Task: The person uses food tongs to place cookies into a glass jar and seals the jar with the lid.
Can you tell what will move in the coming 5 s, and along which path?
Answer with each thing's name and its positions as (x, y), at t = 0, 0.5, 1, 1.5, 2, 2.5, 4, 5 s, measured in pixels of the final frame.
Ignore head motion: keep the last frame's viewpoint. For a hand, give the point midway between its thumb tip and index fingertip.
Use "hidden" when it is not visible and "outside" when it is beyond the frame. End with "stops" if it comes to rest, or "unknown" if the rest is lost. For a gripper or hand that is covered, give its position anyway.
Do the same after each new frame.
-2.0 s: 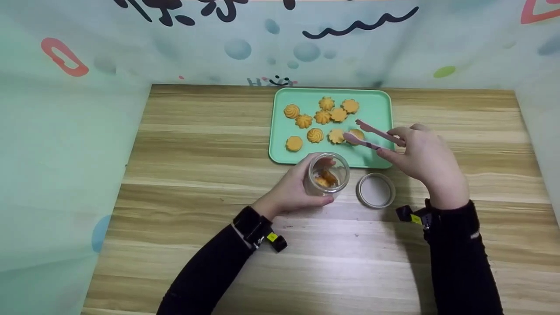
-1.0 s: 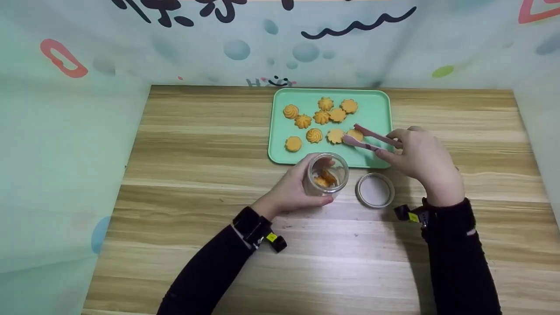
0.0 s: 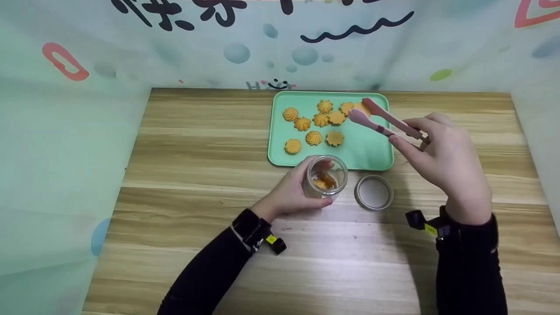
pink food tongs: (394, 128) (385, 152) (382, 172) (377, 176) (371, 179) (370, 179) (376, 140) (364, 147)
flower-shaped cookie: (361, 111) (343, 135) (333, 162) (330, 169) (328, 173) hidden hidden hidden
right hand: (395, 128) (387, 151) (377, 168) (370, 173) (366, 175) (365, 175) (375, 138) (364, 144)

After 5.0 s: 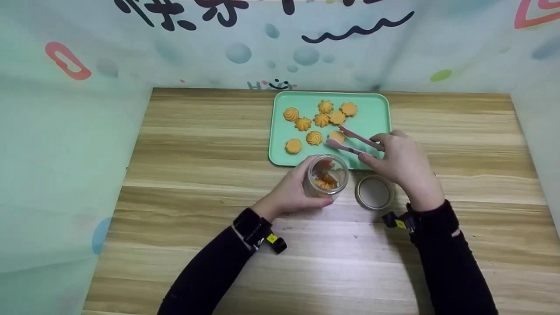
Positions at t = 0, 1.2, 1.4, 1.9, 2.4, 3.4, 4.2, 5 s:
pink food tongs: (364, 147) (363, 146) (368, 139) (386, 133) (385, 153) (376, 178) (370, 181) (372, 180)
flower-shaped cookie: (336, 138) (337, 137) (342, 127) (350, 112) (342, 131) (331, 169) (327, 172) hidden
right hand: (365, 144) (363, 143) (368, 138) (384, 132) (386, 151) (371, 177) (364, 179) (367, 178)

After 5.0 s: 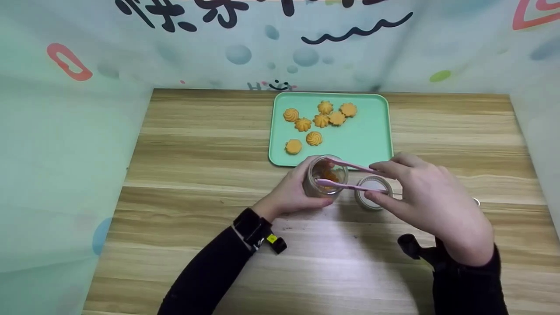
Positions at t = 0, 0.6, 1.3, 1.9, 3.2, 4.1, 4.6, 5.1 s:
pink food tongs: (371, 180) (372, 174) (386, 118) (372, 124) (377, 126) (393, 151) (384, 179) (377, 178)
flower-shaped cookie: (348, 110) (348, 110) (348, 110) (348, 110) (356, 113) (342, 132) (333, 171) (329, 171)
right hand: (366, 178) (369, 170) (386, 117) (373, 121) (377, 125) (391, 150) (377, 177) (370, 176)

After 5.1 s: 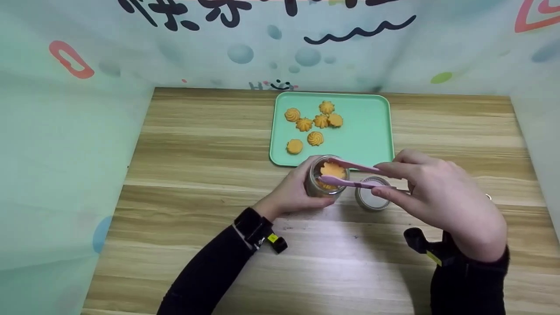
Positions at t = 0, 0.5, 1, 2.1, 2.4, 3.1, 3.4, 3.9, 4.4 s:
pink food tongs: (379, 179) (374, 180) (374, 181) (379, 170) (381, 150) (365, 124) (357, 127) stops
right hand: (372, 176) (368, 178) (368, 178) (374, 167) (378, 146) (363, 122) (355, 123) stops

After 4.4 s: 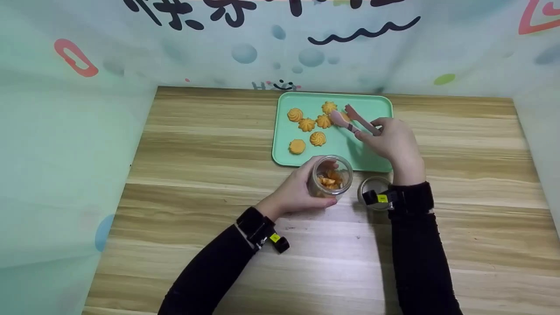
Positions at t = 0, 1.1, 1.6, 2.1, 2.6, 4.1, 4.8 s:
pink food tongs: (363, 128) (373, 121) (385, 131) (387, 161) (383, 170) stops
flower-shaped cookie: (344, 117) (349, 106) (349, 114) (340, 154) (337, 165) (327, 172) (327, 172)
right hand: (360, 125) (370, 120) (382, 128) (385, 160) (381, 169) (375, 172) (375, 168)

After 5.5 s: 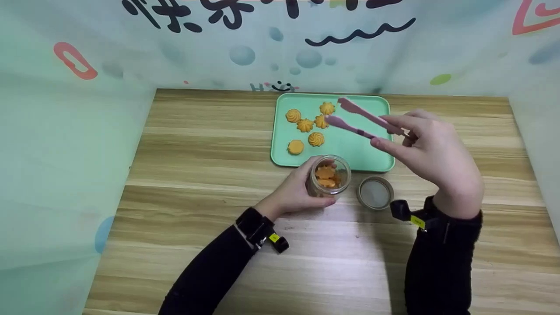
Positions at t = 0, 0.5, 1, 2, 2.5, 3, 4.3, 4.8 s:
pink food tongs: (375, 129) (364, 119) (349, 126) (349, 133) (350, 133) (350, 133) (349, 130) (346, 136)
right hand: (374, 127) (362, 118) (346, 122) (346, 133) (347, 132) (347, 132) (349, 126) (344, 133)

